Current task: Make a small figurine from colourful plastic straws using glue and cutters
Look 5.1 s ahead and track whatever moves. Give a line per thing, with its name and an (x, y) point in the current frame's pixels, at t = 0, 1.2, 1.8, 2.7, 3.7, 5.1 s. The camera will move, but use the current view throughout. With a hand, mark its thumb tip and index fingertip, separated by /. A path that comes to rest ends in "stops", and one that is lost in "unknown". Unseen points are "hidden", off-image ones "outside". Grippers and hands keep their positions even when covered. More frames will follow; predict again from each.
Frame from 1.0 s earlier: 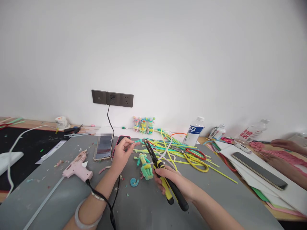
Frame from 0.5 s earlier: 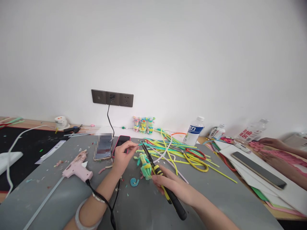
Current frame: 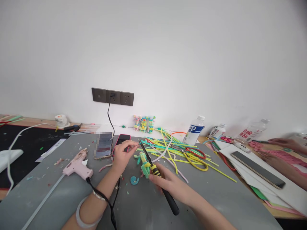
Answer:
black and yellow pliers: (157, 174) (172, 193) (176, 197) (188, 161) (162, 141) (162, 141)
short teal pipe cleaner piece: (139, 146) (154, 158) (157, 162) (147, 154) (144, 146) (146, 149)
left hand: (137, 145)/(138, 146) (152, 159)/(151, 166) (153, 163)/(152, 169) (150, 154)/(152, 155) (141, 148)/(141, 148) (143, 148)/(144, 151)
right hand: (148, 175)/(148, 175) (163, 194)/(165, 196) (171, 206)/(176, 207) (184, 165)/(181, 157) (147, 148)/(145, 148) (148, 150)/(149, 153)

